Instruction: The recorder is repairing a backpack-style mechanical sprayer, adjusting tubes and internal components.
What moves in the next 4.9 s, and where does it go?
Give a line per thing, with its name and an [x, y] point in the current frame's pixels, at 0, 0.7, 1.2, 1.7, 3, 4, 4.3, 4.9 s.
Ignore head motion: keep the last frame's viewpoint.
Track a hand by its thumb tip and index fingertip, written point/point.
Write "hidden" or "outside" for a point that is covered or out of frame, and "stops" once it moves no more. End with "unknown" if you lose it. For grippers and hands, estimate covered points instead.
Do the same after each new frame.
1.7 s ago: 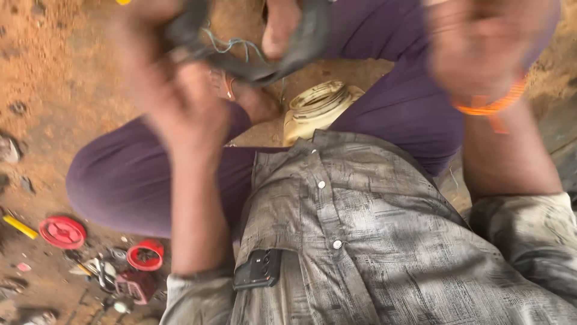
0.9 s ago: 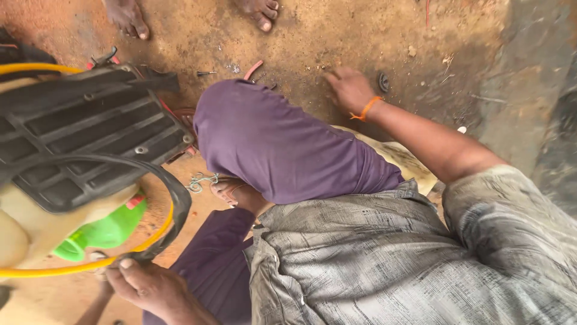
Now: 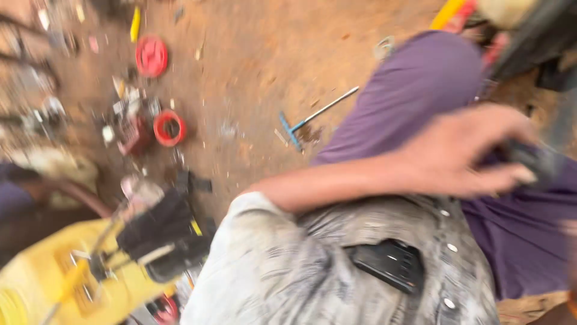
black sprayer shoulder strap with a knotted end: [545, 153] hidden hidden [414, 108] [531, 113] [502, 122] [566, 87] outside
left hand: [524, 179]/[529, 142] [258, 143]/[251, 143] [173, 149]/[174, 151] [325, 125]/[309, 78] [459, 148]/[468, 134] [478, 128]/[481, 108] [486, 125]/[495, 110] [481, 90]/[485, 69]
right hand: [433, 139]/[429, 125] [461, 175]/[455, 159] unknown

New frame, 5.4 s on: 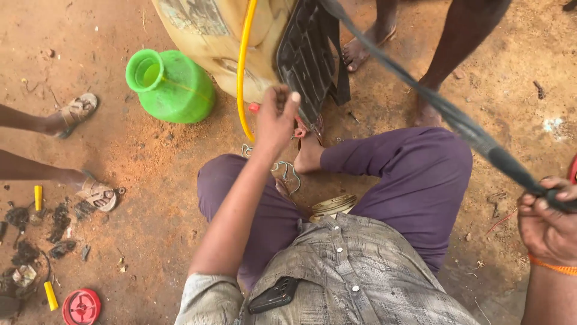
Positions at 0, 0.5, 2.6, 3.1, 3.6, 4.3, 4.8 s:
black sprayer shoulder strap with a knotted end: [442, 107] [389, 124] [389, 127] [415, 141] [413, 144] [372, 125] [327, 75]
left hand: [295, 94]/[287, 89] outside [283, 27]/[287, 31] [382, 98]/[387, 98] [388, 107]/[391, 105] outside [306, 22]/[304, 16]
right hand: [549, 203]/[562, 201] [468, 242]/[467, 217] [463, 243]/[479, 215] [491, 250]/[494, 240] [524, 243]/[521, 247] unknown

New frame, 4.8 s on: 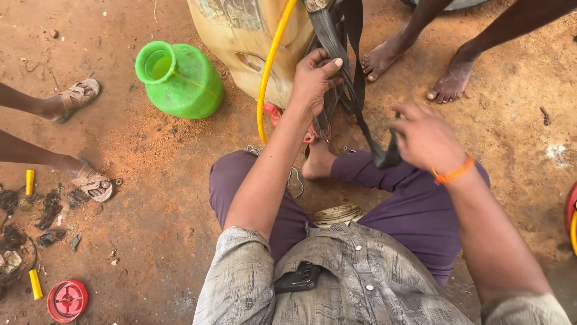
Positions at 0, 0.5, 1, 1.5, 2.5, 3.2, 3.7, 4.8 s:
black sprayer shoulder strap with a knotted end: [356, 108] [341, 63] [340, 84] [337, 78] [322, 79] [340, 65] [348, 78] [353, 93]
left hand: [340, 60]/[339, 55] [339, 70]/[336, 80] [333, 65]/[338, 75] [340, 93]/[337, 101] [325, 103]/[328, 105] [349, 92]/[348, 101] [357, 103]/[355, 113] [366, 113]/[368, 123]
right hand: [396, 130]/[388, 120] [348, 65]/[350, 66] [339, 96]/[341, 93] [341, 115]/[341, 110] [335, 107]/[337, 106] [348, 103]/[353, 100] [353, 142]/[349, 137] [375, 135]/[366, 130]

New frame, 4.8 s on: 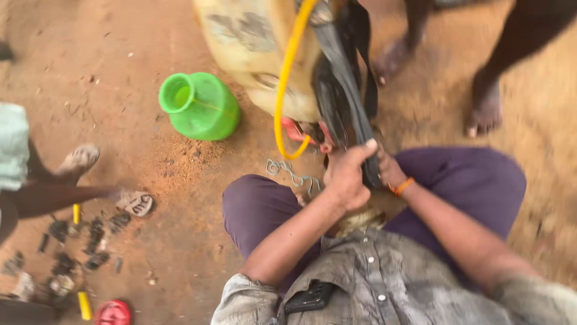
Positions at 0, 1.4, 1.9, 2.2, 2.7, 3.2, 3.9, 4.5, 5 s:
black sprayer shoulder strap with a knotted end: [356, 113] [324, 137] [328, 146] [335, 148] [346, 144] [340, 146] [300, 157] [309, 150] [309, 144]
left hand: [373, 145]/[376, 156] [371, 173]/[379, 158] [376, 177]/[389, 156] [371, 179]/[387, 153] [390, 189]/[396, 163] [378, 173]/[380, 159] [366, 155]/[368, 160] [377, 165]/[367, 151] [377, 168]/[363, 154]
right hand: [384, 148]/[374, 143] [392, 167]/[399, 146] [390, 176]/[398, 171] [396, 173]/[391, 187] [409, 177]/[405, 198] [396, 186]/[406, 174] [381, 174]/[374, 163] [381, 169]/[387, 170] [380, 169]/[375, 146]

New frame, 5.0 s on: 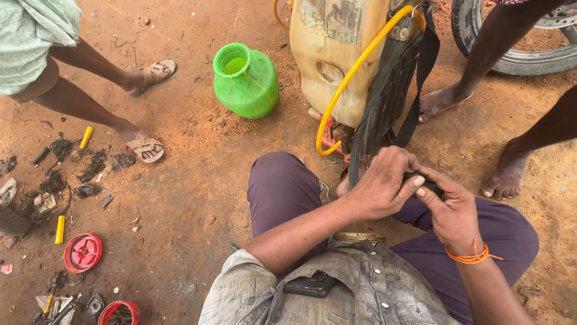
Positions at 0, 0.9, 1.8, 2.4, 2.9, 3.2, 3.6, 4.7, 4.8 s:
black sprayer shoulder strap with a knotted end: [358, 144] [383, 138] [379, 148] [393, 152] [347, 151] [346, 152] [342, 147] [347, 134] [353, 132]
left hand: [421, 184]/[411, 167] [392, 180]/[403, 161] [401, 189]/[401, 173] [399, 190]/[404, 178] [393, 188]/[381, 183] [394, 189]/[383, 187] [397, 182]/[405, 168] [404, 183]/[400, 165] [404, 182]/[395, 163]
right hand: [415, 193]/[417, 170] [401, 185]/[403, 174] [407, 193]/[418, 190] [407, 198]/[414, 184] [396, 198]/[395, 180] [397, 196]/[393, 182] [411, 179]/[411, 173] [407, 187]/[407, 173] [407, 188]/[408, 177]

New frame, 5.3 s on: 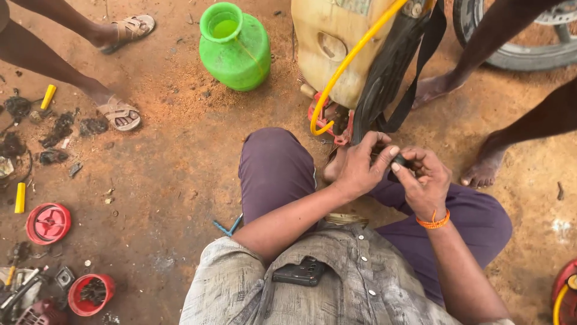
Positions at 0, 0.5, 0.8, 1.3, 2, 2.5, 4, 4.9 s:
black sprayer shoulder strap with a knotted end: [362, 117] [366, 126] [357, 122] [358, 120] [358, 122] [363, 117] [357, 121] [375, 137]
left hand: [394, 151]/[387, 145] [381, 182]/[382, 170] [381, 180]/[379, 168] [388, 165]/[373, 162] [385, 174]/[382, 164] [385, 161]/[387, 159] [389, 162]/[387, 153] [375, 171]/[384, 169]
right hand: [397, 169]/[404, 160] [398, 184]/[396, 172] [390, 185]/[390, 173] [390, 174]/[391, 159] [392, 186]/[397, 177] [399, 167]/[403, 164] [399, 167]/[394, 150] [417, 198]/[403, 179]

